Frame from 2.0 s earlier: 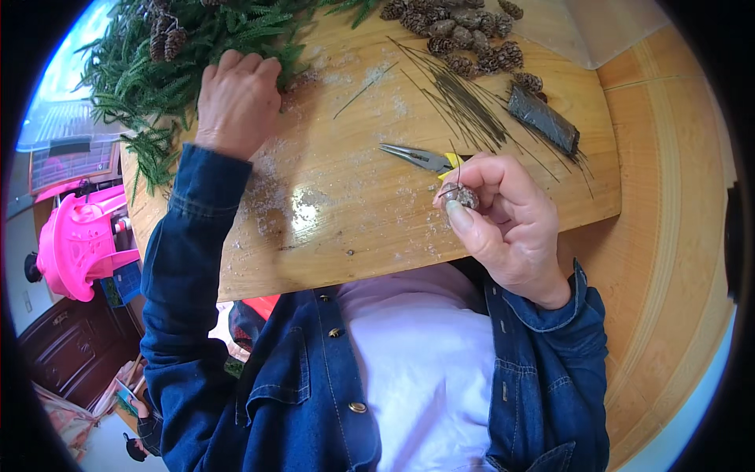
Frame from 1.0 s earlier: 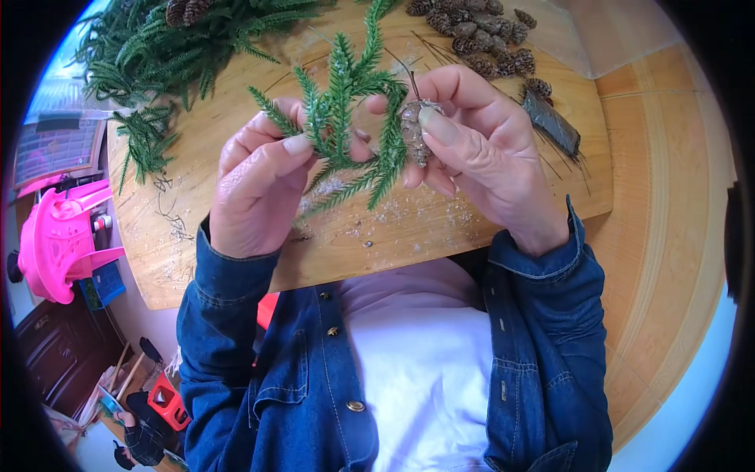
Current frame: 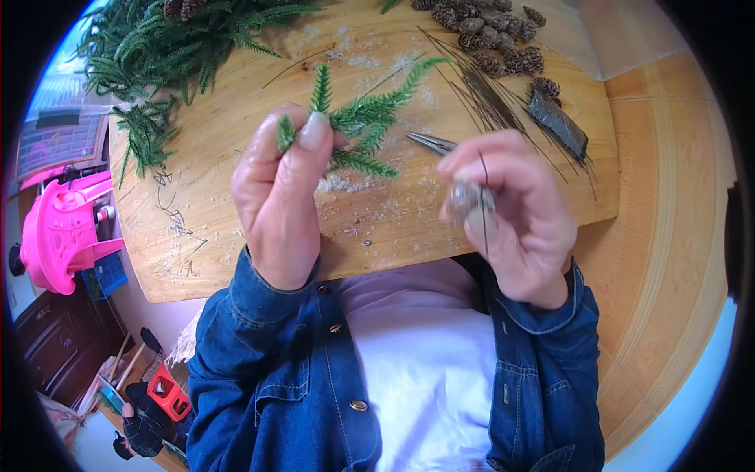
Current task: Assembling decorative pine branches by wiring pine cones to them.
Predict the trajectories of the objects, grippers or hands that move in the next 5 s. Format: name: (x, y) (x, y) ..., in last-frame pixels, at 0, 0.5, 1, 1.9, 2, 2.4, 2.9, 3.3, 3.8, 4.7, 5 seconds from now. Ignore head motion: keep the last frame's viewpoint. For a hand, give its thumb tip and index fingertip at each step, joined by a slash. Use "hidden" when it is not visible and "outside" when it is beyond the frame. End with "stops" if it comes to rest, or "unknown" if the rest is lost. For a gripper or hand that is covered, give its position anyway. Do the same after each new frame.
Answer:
small pine cone with wire: (467, 203) (479, 151) (390, 208) (403, 190) (411, 190) (414, 209) (393, 208) (394, 208) (413, 215) (429, 224) (422, 225)
green pine sprig: (352, 124) (345, 141) (345, 144) (352, 147) (352, 145) (366, 151) (374, 155) (387, 157) (406, 162) (420, 159) (412, 153)
left hand: (312, 133)/(325, 126) (306, 146)/(325, 138) (307, 163)/(317, 153) (305, 175)/(322, 145) (305, 171)/(325, 145) (336, 180)/(338, 171) (353, 191)/(355, 179) (362, 196)/(364, 177) (378, 201)/(381, 167) (403, 205)/(392, 176) (395, 184)/(388, 168)
right hand: (475, 222)/(462, 166) (486, 167)/(457, 122) (393, 194)/(374, 179) (409, 185)/(392, 173) (416, 184)/(400, 172) (417, 188)/(395, 177) (400, 177)/(377, 154) (407, 193)/(374, 149) (418, 195)/(410, 145) (430, 192)/(422, 159) (418, 191)/(410, 143)

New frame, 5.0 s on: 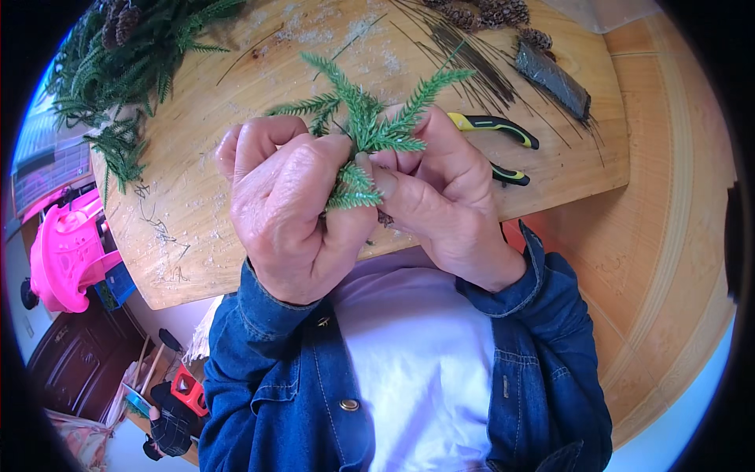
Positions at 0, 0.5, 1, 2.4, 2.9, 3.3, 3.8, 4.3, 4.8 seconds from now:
small pine cone with wire: (385, 216) (365, 201) (373, 204) (323, 217) (331, 252) (334, 239) (343, 236) (348, 233) (355, 222)
green pine sprig: (366, 132) (356, 149) (370, 159) (324, 158) (354, 221) (352, 208) (361, 196) (368, 195) (374, 185)
left hand: (350, 171)/(339, 153) (345, 191)/(336, 169) (357, 192)/(344, 170) (259, 172)/(267, 146) (314, 218)/(324, 198) (326, 210)/(335, 189) (331, 197)/(337, 178) (338, 199)/(343, 178) (347, 191)/(349, 167)
right hand: (376, 177)/(361, 120) (377, 189)/(379, 108) (381, 206)/(356, 122) (477, 123)/(457, 114) (331, 197)/(318, 177) (336, 193)/(338, 181) (334, 160)/(333, 152) (340, 168)/(346, 164) (331, 156)/(356, 161)

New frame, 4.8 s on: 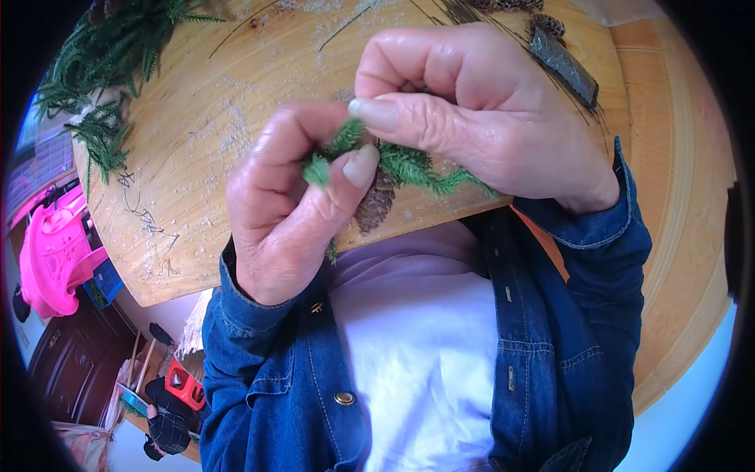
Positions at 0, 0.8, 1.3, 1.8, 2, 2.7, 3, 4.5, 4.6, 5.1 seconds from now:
small pine cone with wire: (375, 203) (368, 201) (364, 201) (370, 197) (369, 199) (371, 207) (371, 210) (365, 256) (382, 247) (367, 225)
green pine sprig: (396, 162) (389, 159) (386, 160) (389, 166) (389, 166) (360, 172) (360, 186) (356, 214) (369, 209) (387, 196)
left hand: (367, 168)/(367, 141) (349, 162)/(350, 157) (359, 173)/(355, 154) (369, 170)/(365, 154) (370, 169)/(367, 152) (374, 190)/(374, 165) (364, 216)/(368, 184) (357, 250)/(375, 217) (382, 255)/(374, 212) (368, 229)/(348, 193)
right hand: (355, 127)/(379, 135) (351, 117)/(374, 130) (363, 122)/(368, 126) (377, 142)/(377, 133) (381, 150)/(385, 141) (395, 178)/(385, 160) (406, 181)/(398, 170) (438, 224)/(421, 220) (445, 220)/(435, 216) (435, 161)/(459, 148)

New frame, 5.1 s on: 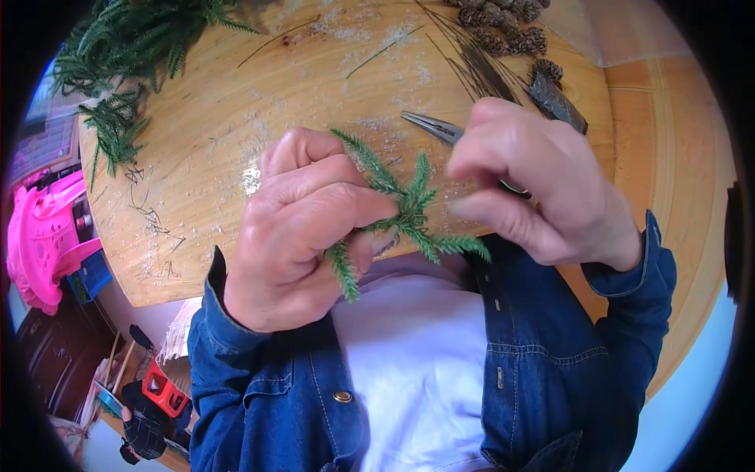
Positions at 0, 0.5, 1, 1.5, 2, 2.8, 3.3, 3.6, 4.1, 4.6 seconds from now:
small pine cone with wire: (385, 241) (340, 269) (291, 301) (335, 326) (364, 199) (335, 209) (337, 217) (337, 220) (324, 215) (333, 225)
green pine sprig: (403, 217) (391, 201) (312, 274) (357, 322) (365, 163) (359, 178) (363, 189) (364, 190) (359, 188) (365, 197)
yellow and black needle-nose pliers: (454, 135) (454, 135) (454, 135) (454, 135) (454, 135) (499, 141) (461, 196) (451, 190) (445, 180) (452, 184)
left hand: (385, 245)/(370, 212) (397, 272)/(382, 237) (295, 284)/(301, 258) (331, 317)/(337, 295) (337, 179)/(329, 158) (329, 166)/(327, 161) (333, 171)/(337, 166) (336, 168)/(344, 167) (325, 155)/(336, 155) (333, 171)/(338, 163)
right hand: (452, 191)/(471, 181) (423, 245)/(445, 241) (333, 258)/(312, 227) (357, 336)/(348, 320) (508, 194)/(523, 158) (535, 179)/(522, 153) (497, 260)/(485, 225) (490, 246)/(474, 219) (494, 213)/(490, 200) (489, 233)/(473, 212)

